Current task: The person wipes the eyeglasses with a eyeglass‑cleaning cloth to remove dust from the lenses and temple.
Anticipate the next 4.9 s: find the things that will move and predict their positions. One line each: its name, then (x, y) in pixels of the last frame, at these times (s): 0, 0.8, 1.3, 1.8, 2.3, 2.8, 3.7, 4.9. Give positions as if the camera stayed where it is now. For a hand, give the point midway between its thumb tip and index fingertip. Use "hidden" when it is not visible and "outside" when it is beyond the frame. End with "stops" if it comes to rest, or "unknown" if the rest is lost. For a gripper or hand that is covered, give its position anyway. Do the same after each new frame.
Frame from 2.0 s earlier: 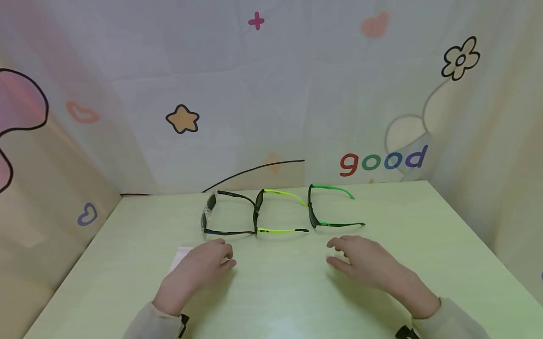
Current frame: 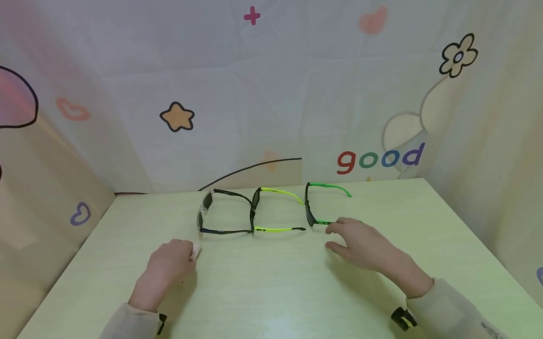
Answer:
white cleaning cloth: (194, 255) (208, 245) (219, 249) (229, 245) (236, 247) (242, 249) (249, 240) (265, 224)
black sunglasses with green temples: (323, 205) (323, 205) (323, 205) (323, 205) (323, 205) (322, 203) (310, 201) (298, 211)
left hand: (195, 256) (210, 244) (223, 243) (234, 239) (239, 239) (242, 239) (249, 228) (263, 219)
right hand: (326, 237) (328, 224) (324, 222) (320, 222) (321, 221) (326, 217) (322, 217) (314, 213)

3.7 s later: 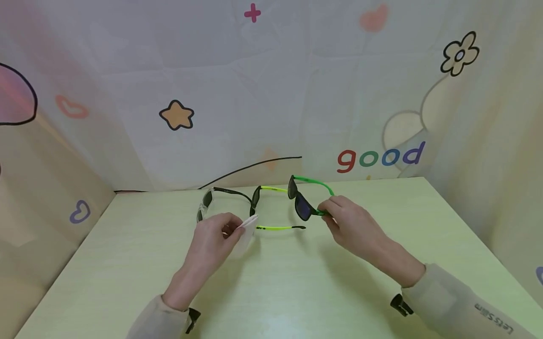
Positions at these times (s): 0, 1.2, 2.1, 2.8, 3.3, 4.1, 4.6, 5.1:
white cleaning cloth: (246, 234) (263, 219) (283, 210) (290, 218) (281, 219) (287, 222) (282, 221) (282, 221)
black sunglasses with green temples: (309, 199) (297, 209) (293, 207) (297, 211) (293, 212) stops
left hand: (248, 225) (262, 216) (285, 216) (292, 220) (284, 218) (289, 220) (282, 218) (283, 218)
right hand: (321, 215) (313, 211) (307, 212) stops

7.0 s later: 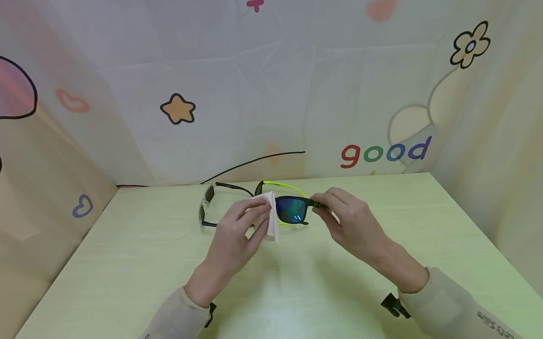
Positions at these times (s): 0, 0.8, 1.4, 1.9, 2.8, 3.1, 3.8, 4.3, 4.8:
left hand: (272, 212) (266, 213) (269, 212) (261, 210) (270, 213) (268, 211) (262, 208) (264, 207) (271, 209)

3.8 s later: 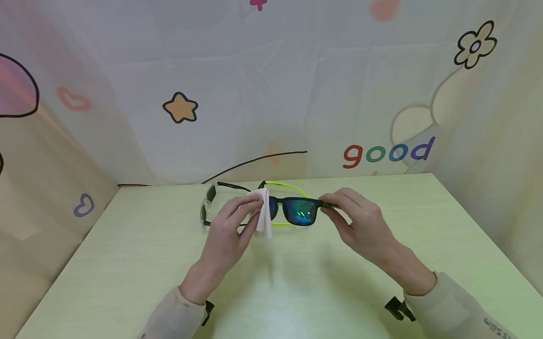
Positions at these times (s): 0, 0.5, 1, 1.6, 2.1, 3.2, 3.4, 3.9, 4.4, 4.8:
white cleaning cloth: (263, 211) (265, 209) (272, 214) (274, 229) (278, 230) (279, 226) (279, 226) stops
black sunglasses with green temples: (285, 208) (283, 209) (284, 216) (286, 221) (283, 210) (280, 209) stops
left hand: (264, 208) (267, 207) (274, 209) (276, 219) (278, 220) (278, 225) stops
right hand: (319, 207) (317, 208) (313, 212) (313, 213) (319, 200) (310, 213) stops

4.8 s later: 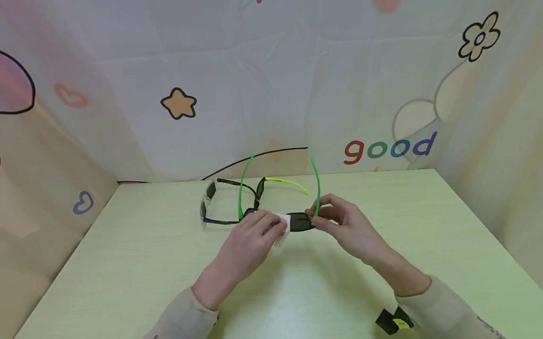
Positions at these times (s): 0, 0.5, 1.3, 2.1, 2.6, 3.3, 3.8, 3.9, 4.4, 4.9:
white cleaning cloth: (283, 226) (286, 224) (291, 230) (289, 231) (294, 231) (293, 229) (294, 228) (294, 228) (292, 228) (279, 222)
left hand: (282, 223) (288, 223) (295, 226) (286, 233) (296, 232) (292, 231) (295, 230) (294, 230) (293, 233) (283, 226)
right hand: (311, 215) (309, 215) (307, 221) (309, 223) (305, 222) (304, 223) (304, 223) (305, 222) (307, 221) (312, 218)

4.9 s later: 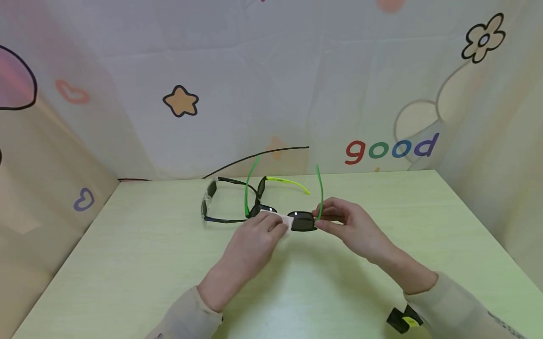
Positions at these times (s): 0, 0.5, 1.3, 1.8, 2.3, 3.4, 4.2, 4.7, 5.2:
white cleaning cloth: (280, 221) (275, 220) (272, 217) (277, 224) (279, 222) (282, 227) (283, 226) (287, 232) (291, 237)
black sunglasses with green temples: (283, 209) (285, 209) (283, 209) (284, 210) (285, 211) (287, 212) (288, 213) (290, 214) (296, 213)
left hand: (284, 226) (275, 223) (269, 220) (269, 227) (271, 226) (272, 228) (273, 228) (274, 232) (281, 236)
right hand: (313, 218) (317, 217) (316, 218) (317, 217) (318, 216) (320, 213) (321, 215) (322, 213) (326, 207)

